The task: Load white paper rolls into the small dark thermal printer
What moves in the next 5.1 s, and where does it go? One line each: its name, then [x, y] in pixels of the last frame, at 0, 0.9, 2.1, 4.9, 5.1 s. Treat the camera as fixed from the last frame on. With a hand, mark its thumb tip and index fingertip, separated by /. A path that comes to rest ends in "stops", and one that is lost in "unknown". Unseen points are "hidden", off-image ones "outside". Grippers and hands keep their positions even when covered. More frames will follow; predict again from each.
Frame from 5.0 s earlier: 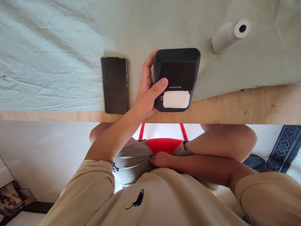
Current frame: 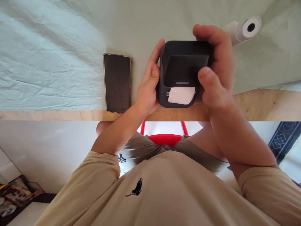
thin white paper roll with wide core: hidden [183, 68] [275, 30] hidden hidden
thick white paper roll with narrow core: [242, 31] [242, 31] [242, 31] hidden [196, 63]
left hand: [156, 60]/[169, 40] [168, 71]/[169, 40] [167, 69]/[164, 39] [170, 75]/[169, 43] [170, 73]/[169, 42]
right hand: [203, 70]/[200, 31] [255, 6]/[217, 12] outside/[262, 23] unknown

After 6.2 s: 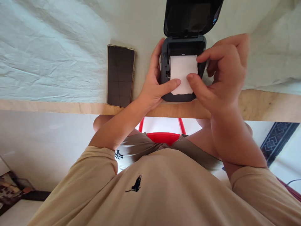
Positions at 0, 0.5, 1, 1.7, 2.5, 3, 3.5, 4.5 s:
small dark thermal printer: [183, 66] [184, 67] [191, 72] [189, 68] [187, 70] [185, 70] [187, 68] [182, 61]
thick white paper roll with narrow core: [183, 67] [184, 68] [190, 74] hidden hidden hidden hidden hidden
left hand: [180, 79]/[167, 33] [175, 74]/[188, 49] [183, 95]/[179, 41] [181, 92]/[170, 38] [178, 75]/[180, 61] [173, 70]/[177, 56] [161, 58]/[178, 56] [155, 53]/[180, 56]
right hand: [190, 81]/[196, 64] [184, 90]/[198, 61] unknown

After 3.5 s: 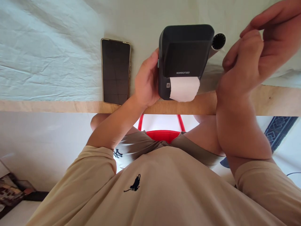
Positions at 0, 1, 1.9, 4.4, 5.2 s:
small dark thermal printer: [185, 60] [179, 54] [182, 55] stops
thin white paper roll with wide core: [216, 45] [216, 45] [216, 45] [216, 45] [232, 35]
thick white paper roll with narrow core: hidden hidden [184, 49] [249, 23] [249, 23]
left hand: [157, 51]/[175, 47] [150, 46]/[178, 47] [167, 52]/[177, 39] [167, 53]/[174, 47] [167, 52]/[173, 48]

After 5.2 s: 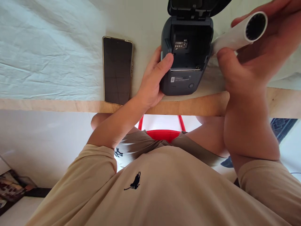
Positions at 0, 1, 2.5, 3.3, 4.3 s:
small dark thermal printer: [186, 55] [182, 62] [191, 57] stops
thin white paper roll with wide core: [240, 35] [203, 40] [192, 57] hidden hidden
left hand: [171, 52]/[177, 48] [175, 55]/[180, 45] [181, 78]/[175, 40] [179, 78]/[171, 38] [162, 45]/[187, 40]
right hand: [226, 51]/[256, 9] [213, 54]/[213, 5] [235, 32]/outside [204, 60]/[208, 15] [213, 62]/[209, 23]

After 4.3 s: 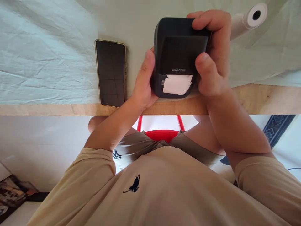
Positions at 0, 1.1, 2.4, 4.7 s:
small dark thermal printer: [181, 56] [182, 57] [179, 56] [177, 62]
thin white paper roll with wide core: hidden [182, 51] [248, 23] hidden
thick white paper roll with narrow core: [247, 21] hidden hidden [197, 48]
left hand: [152, 47]/[177, 41] [163, 57]/[169, 49] [163, 54]/[169, 47] [169, 57]/[175, 48]

